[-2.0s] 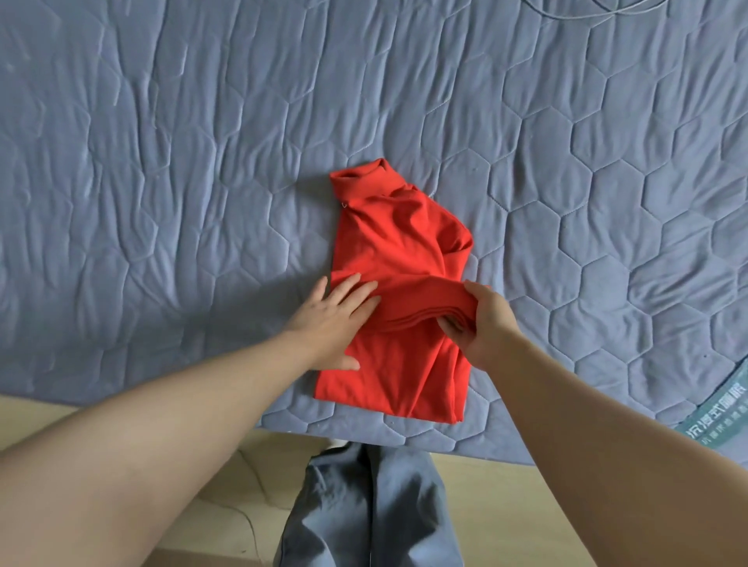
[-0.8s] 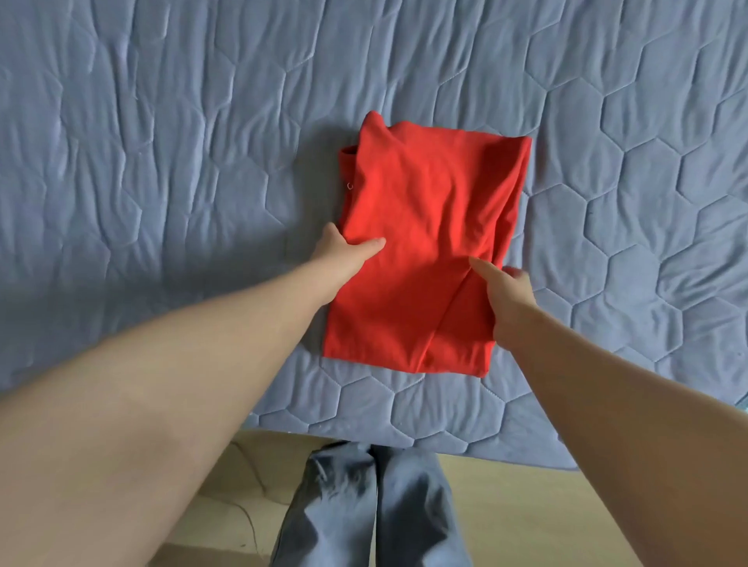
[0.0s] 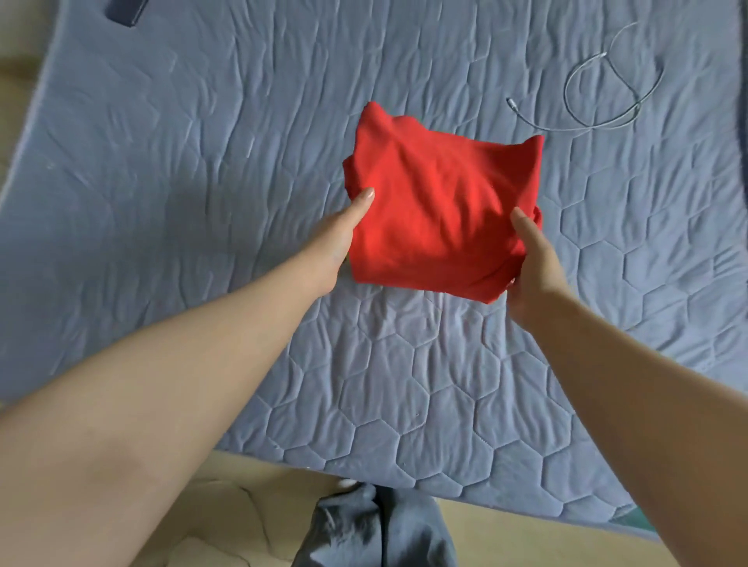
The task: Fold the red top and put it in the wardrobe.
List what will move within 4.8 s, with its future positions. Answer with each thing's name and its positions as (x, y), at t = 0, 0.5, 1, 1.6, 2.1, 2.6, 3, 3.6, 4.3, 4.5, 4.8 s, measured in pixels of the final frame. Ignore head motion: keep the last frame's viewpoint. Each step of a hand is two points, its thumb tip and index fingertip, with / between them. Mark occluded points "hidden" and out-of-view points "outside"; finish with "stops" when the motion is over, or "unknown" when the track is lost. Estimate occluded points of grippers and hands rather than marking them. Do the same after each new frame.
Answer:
red top: (444, 208) (422, 356) (433, 342) (420, 343) (368, 389) outside hidden hidden hidden hidden hidden
left hand: (376, 187)/(385, 211) (375, 346)/(349, 328) (382, 321)/(371, 315) (384, 316)/(355, 319) (310, 349)/(318, 363) outside unknown
right hand: (504, 209)/(498, 216) (457, 364)/(469, 363) (469, 358)/(478, 340) (451, 330)/(482, 338) (422, 346)/(432, 358) outside/(69, 375) unknown

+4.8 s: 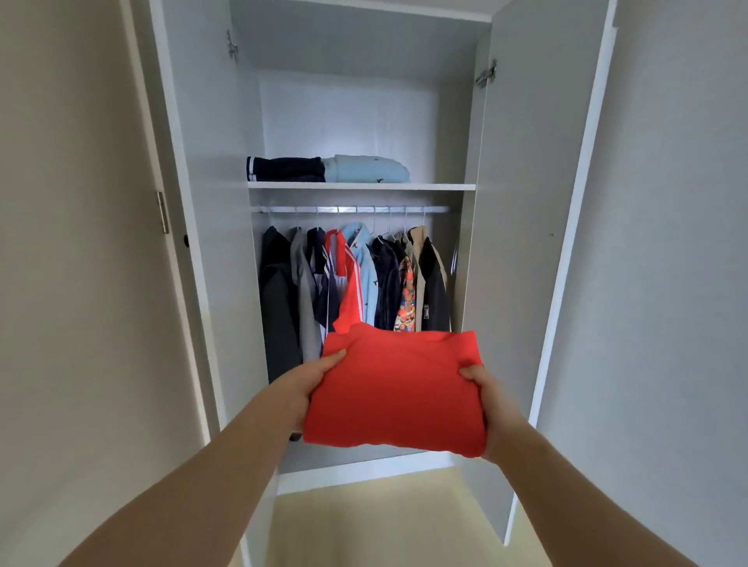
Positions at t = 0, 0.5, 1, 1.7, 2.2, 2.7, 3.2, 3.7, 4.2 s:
red top: (397, 390) (411, 254) (417, 185) (430, 145) (426, 162) (416, 166) (419, 171) stops
left hand: (353, 352)/(357, 378) (376, 243)/(377, 249) (388, 177)/(389, 182) (390, 157)/(389, 150) (395, 164)/(392, 162) (394, 165)/(390, 167) (393, 164)/(389, 171) (393, 168)/(388, 165) (377, 189)/(376, 178)
right hand: (452, 372)/(440, 378) (446, 240)/(434, 245) (445, 173)/(434, 174) (449, 141)/(445, 143) (433, 158)/(429, 154) (416, 164)/(413, 174) (408, 171)/(405, 177) (404, 174)/(404, 175) (392, 180)/(394, 171)

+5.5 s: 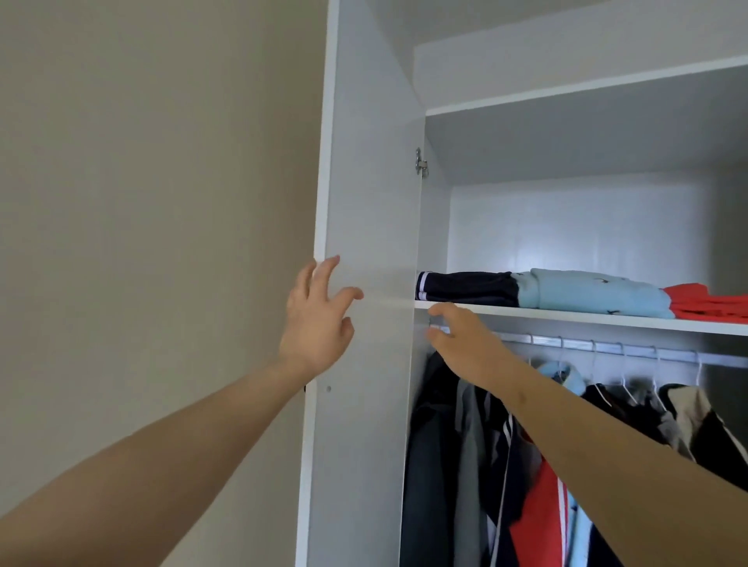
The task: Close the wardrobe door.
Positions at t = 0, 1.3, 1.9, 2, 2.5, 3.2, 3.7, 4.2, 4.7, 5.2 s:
white wardrobe door: (365, 281) (502, 300) (489, 300) (486, 299) (483, 324) stops
left hand: (338, 316)/(352, 292) (592, 350)/(560, 300) (576, 374)/(567, 335) (572, 371)/(565, 334) (622, 359)/(618, 323) outside outside outside outside (603, 381)/(602, 354)
right hand: (426, 323)/(424, 305) (655, 398)/(651, 375) (630, 356)/(630, 337) (628, 354)/(630, 337) (678, 362)/(680, 340) outside outside outside outside (670, 405)/(669, 410)

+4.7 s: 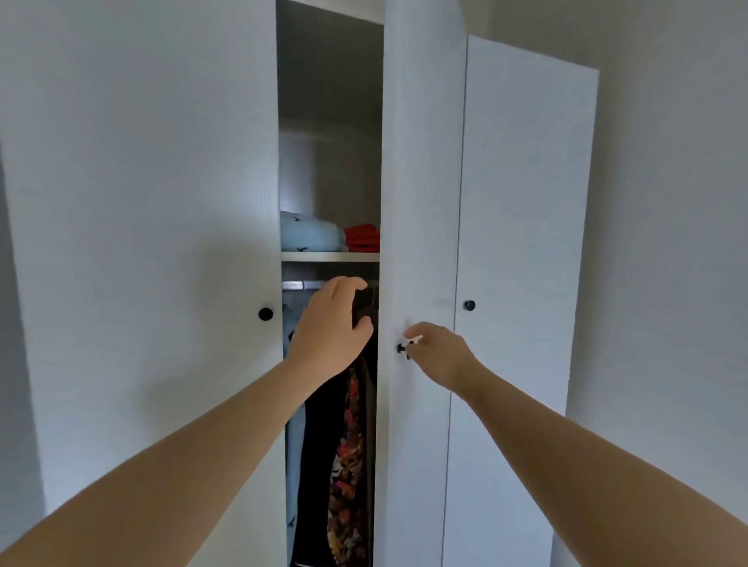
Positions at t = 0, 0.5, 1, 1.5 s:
white wardrobe door: (418, 281) (399, 276) (397, 272) (403, 275)
left hand: (366, 311)/(363, 275) (262, 316)/(264, 288) (252, 318)/(245, 275) (251, 320)/(248, 276)
right hand: (410, 340)/(399, 334) (319, 325)/(318, 330) (299, 312)/(296, 316) (291, 309)/(291, 310)

